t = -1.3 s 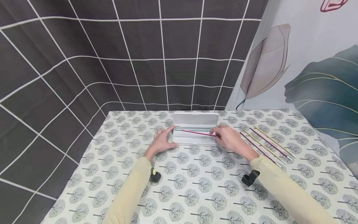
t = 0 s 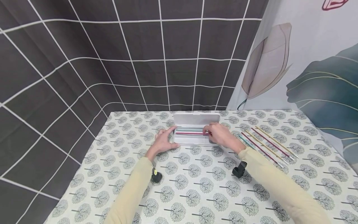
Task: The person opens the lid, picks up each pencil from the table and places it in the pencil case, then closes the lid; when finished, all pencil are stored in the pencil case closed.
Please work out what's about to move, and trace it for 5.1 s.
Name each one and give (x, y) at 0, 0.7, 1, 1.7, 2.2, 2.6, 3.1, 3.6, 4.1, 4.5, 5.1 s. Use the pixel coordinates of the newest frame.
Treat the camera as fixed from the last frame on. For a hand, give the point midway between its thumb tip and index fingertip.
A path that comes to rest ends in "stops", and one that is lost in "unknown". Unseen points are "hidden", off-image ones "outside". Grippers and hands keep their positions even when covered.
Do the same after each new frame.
dark blue pencil: (246, 153) (246, 153) (246, 153) (246, 153) (246, 153) (246, 153) (251, 159) (251, 159) (251, 159) (249, 160) (245, 154)
right hand: (209, 135) (208, 134) (210, 132) (249, 143) (261, 160) (265, 165) (266, 170) (265, 170) (266, 169) (266, 170) (262, 164)

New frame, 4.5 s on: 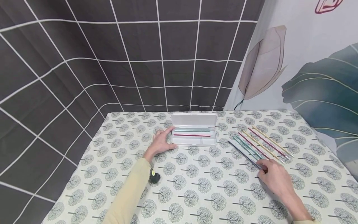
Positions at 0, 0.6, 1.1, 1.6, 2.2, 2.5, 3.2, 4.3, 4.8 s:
dark blue pencil: (247, 157) (242, 151) (235, 146) (224, 141) (215, 137) (210, 135) (201, 134) (193, 132) (192, 132)
right hand: (263, 169) (259, 163) (252, 157) (243, 150) (232, 143) (227, 140) (219, 136) (209, 134) (208, 134)

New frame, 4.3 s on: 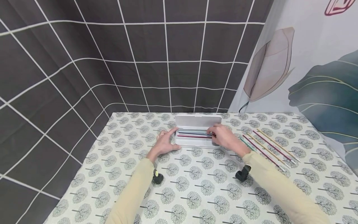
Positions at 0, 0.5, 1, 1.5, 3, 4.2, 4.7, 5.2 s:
teal pencil: (250, 150) (250, 150) (250, 150) (250, 150) (250, 150) (258, 158) stops
right hand: (213, 136) (211, 136) (211, 135) (216, 132) (271, 166) (271, 170) stops

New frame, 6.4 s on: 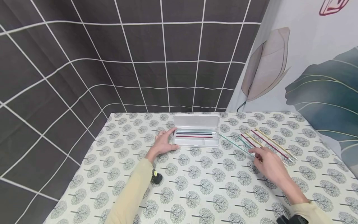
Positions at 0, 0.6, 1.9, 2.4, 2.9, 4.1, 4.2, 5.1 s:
teal pencil: (238, 147) (227, 140) (204, 133) (198, 133) (195, 134) stops
right hand: (253, 156) (245, 148) (222, 137) (216, 136) (213, 136) (212, 133) (215, 131) (261, 150)

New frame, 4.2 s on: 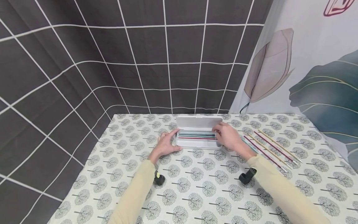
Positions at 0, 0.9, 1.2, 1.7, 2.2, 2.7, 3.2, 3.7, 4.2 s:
teal pencil: (259, 154) (259, 154) (259, 154) (259, 154) (262, 157) (262, 157) (261, 156) (257, 153) (248, 147)
right hand: (218, 133) (265, 152) (273, 161) (278, 168) (278, 169) (279, 169) (279, 169) (277, 165) (269, 158)

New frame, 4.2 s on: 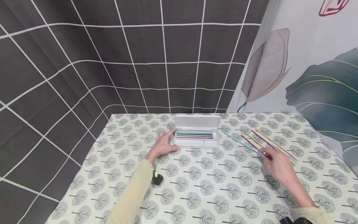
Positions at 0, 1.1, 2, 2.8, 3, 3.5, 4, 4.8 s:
teal pencil: (245, 146) (222, 137) (208, 133) (198, 133) (197, 133) stops
right hand: (266, 157) (241, 142) (227, 136) (218, 136) (216, 136) (214, 136) (212, 136) (242, 137)

